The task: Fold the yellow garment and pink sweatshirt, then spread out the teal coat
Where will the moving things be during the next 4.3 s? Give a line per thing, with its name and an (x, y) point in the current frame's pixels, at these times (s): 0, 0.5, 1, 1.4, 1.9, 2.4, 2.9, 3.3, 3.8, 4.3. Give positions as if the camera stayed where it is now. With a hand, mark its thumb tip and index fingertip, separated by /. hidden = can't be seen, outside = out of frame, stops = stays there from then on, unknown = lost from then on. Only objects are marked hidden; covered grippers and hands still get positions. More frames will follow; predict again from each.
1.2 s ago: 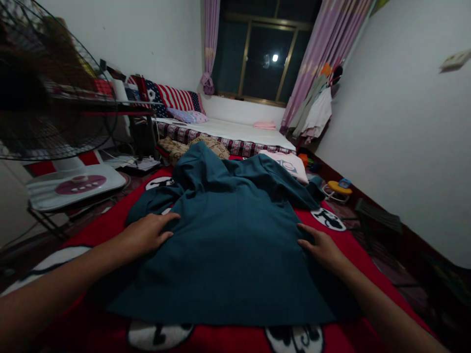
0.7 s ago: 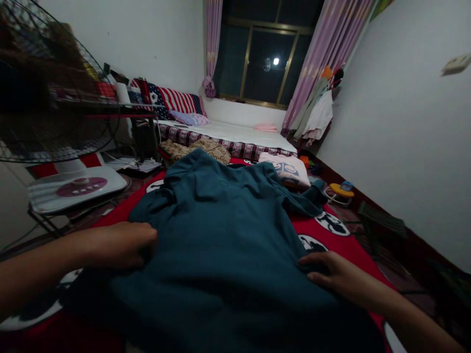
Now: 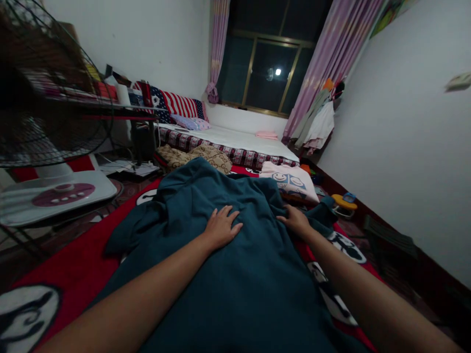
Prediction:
teal coat: (224, 257) (218, 249) (218, 243) (224, 237) (221, 234) (223, 235) (226, 232) (223, 239) (228, 253) (221, 259)
left hand: (243, 223)/(240, 212) (242, 224)/(240, 213) (242, 224)/(240, 215) (234, 197)/(235, 186) (218, 175)/(216, 175) (218, 187)/(212, 184) (233, 186)/(234, 185) (229, 193)/(228, 186) (221, 212)/(215, 198) (227, 221)/(224, 208)
right hand: (280, 214)/(284, 207) (269, 189)/(273, 179) (254, 192)/(264, 182) (256, 194)/(259, 185) (257, 194)/(260, 185) (260, 194)/(265, 184) (259, 194)/(261, 182) (245, 198)/(251, 191) (254, 207)/(259, 199) (238, 221)/(239, 211)

